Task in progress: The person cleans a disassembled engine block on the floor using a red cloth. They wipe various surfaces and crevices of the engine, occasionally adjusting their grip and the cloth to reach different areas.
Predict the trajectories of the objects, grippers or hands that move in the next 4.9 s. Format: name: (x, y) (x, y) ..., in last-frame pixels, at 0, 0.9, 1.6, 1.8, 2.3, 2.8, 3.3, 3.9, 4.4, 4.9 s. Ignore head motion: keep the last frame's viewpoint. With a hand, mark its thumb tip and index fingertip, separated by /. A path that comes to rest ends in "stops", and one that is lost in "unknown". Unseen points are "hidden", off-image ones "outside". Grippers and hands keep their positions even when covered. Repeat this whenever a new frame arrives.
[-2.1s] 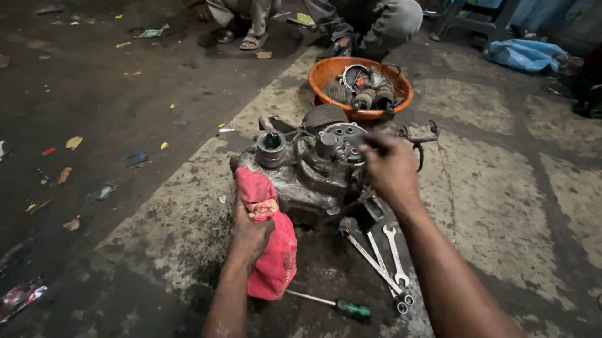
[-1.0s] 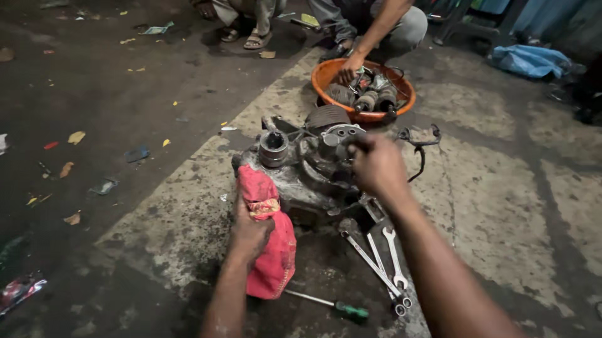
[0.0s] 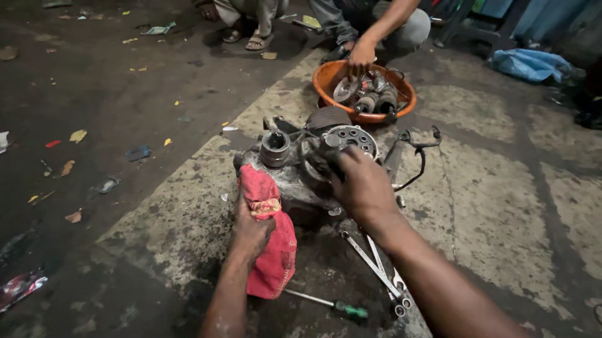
small dark cleaning brush: (331, 164) (323, 164) (331, 165) (322, 160) (342, 160) (364, 160) (362, 174) (364, 173) (361, 177) (365, 164)
right hand: (339, 174)/(336, 158) (340, 185)/(335, 161) (339, 177)/(337, 152) (327, 172)/(330, 151) (317, 164)/(325, 153) (359, 166)/(363, 157) (356, 170)/(357, 163) (360, 165)/(363, 165) (357, 174)/(360, 172) (361, 164)/(367, 162)

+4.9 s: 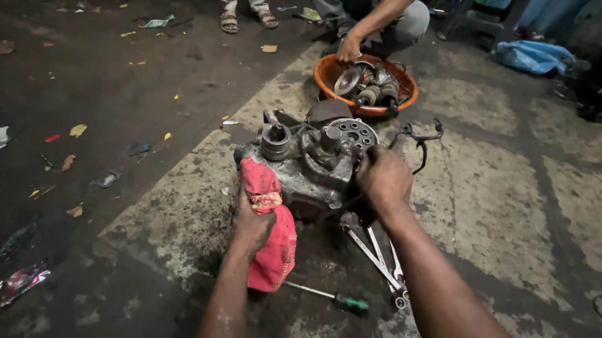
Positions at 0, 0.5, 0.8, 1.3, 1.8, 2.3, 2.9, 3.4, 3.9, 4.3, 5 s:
small dark cleaning brush: (366, 158) (364, 179) (368, 182) (371, 169) (374, 155) (360, 164) (363, 164) (360, 168) (355, 207) (358, 193) (357, 210)
right hand: (362, 158)/(368, 156) (356, 183)/(362, 183) (366, 182)/(369, 179) (351, 175)/(354, 180) (378, 167)/(378, 152) (366, 168)/(357, 159) (367, 173)/(366, 164) (372, 175)/(355, 166) (362, 219)/(357, 210) (372, 188)/(380, 187) (356, 222)/(356, 208)

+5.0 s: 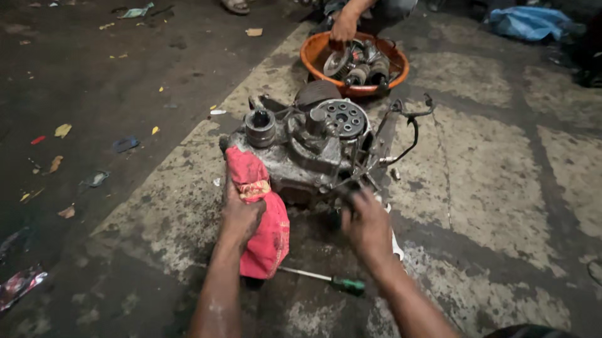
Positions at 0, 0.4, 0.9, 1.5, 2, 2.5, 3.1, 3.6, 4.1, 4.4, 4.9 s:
small dark cleaning brush: (347, 194) (361, 200) (346, 199) (357, 190) (347, 189) (358, 188) (352, 189) (318, 200) (322, 205) (307, 203) (321, 208)
right hand: (346, 206)/(346, 193) (361, 206)/(362, 194) (348, 211)/(346, 200) (357, 187)/(360, 185) (345, 190)/(350, 196) (356, 184)/(356, 182) (353, 193)/(353, 188) (319, 204)/(325, 202) (321, 213)/(320, 210) (308, 206)/(310, 205) (318, 204)/(322, 203)

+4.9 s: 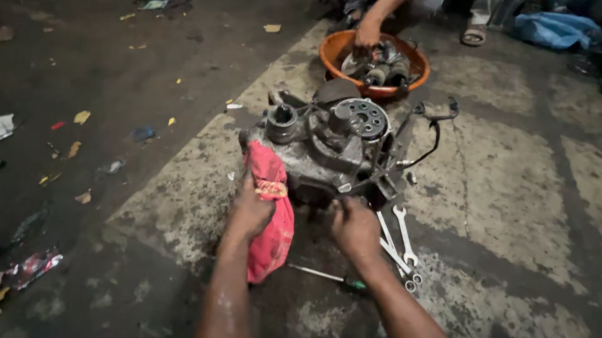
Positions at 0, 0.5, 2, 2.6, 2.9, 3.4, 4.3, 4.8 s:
small dark cleaning brush: (337, 207) (309, 196) (349, 199) (338, 208) (337, 207) (332, 219) (320, 225) (340, 214)
right hand: (335, 202)/(338, 201) (312, 200)/(311, 194) (354, 199)/(357, 200) (342, 211)/(342, 210) (338, 213)/(338, 205) (332, 222)/(338, 222) (323, 225)/(327, 228) (346, 212)/(341, 211)

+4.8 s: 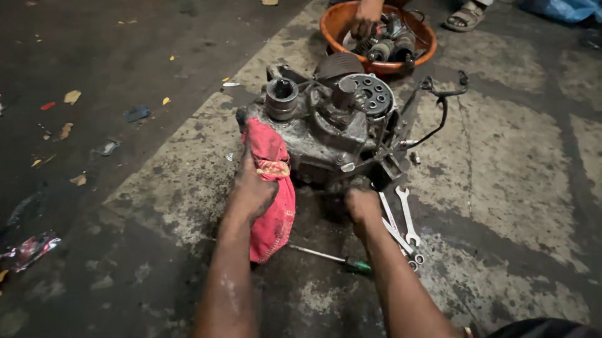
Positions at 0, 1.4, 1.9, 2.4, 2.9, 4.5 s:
red cloth: (273, 191) (252, 190) (247, 188) (249, 188) (249, 184) (207, 181)
small dark cleaning brush: (340, 192) (321, 193) (328, 189) (325, 187) (308, 197) hidden
left hand: (272, 183)/(243, 134) (274, 183)/(258, 128) (272, 186)/(256, 127) (275, 188)/(255, 127) (273, 185)/(254, 127) (198, 146)/(192, 130)
right hand: (346, 191)/(342, 190) (321, 193)/(329, 183) (320, 189)/(324, 188) (320, 187)/(325, 187) (311, 193)/(312, 188) (427, 278)/(422, 266)

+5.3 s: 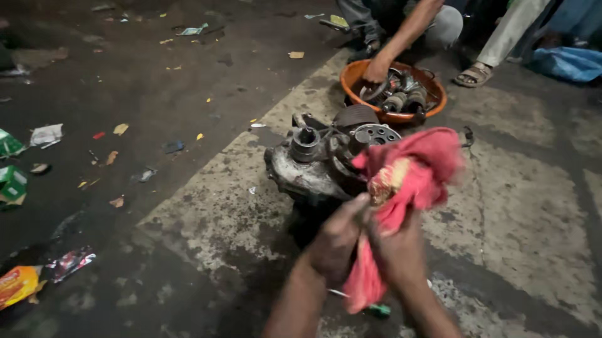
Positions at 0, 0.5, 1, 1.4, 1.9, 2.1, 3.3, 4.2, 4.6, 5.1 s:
red cloth: (400, 192) (289, 152) (416, 165) (369, 191) (355, 166) (367, 193) (369, 189) (392, 199) (510, 187) (293, 186)
left hand: (356, 206)/(370, 197) (227, 181)/(227, 175) (247, 180)/(247, 170) (244, 185)/(243, 177) (285, 182)/(284, 179) (300, 196)/(294, 191) (287, 192)/(286, 187) (278, 187)/(275, 184) (358, 205)/(369, 201) (288, 204)/(285, 194)
right hand: (363, 219)/(380, 199) (282, 186)/(278, 174) (358, 183)/(355, 174) (331, 214)/(338, 207) (306, 188)/(306, 167) (328, 202)/(326, 189) (342, 196)/(387, 166) (404, 214)/(405, 206) (525, 161)/(510, 162) (280, 291)/(289, 224)

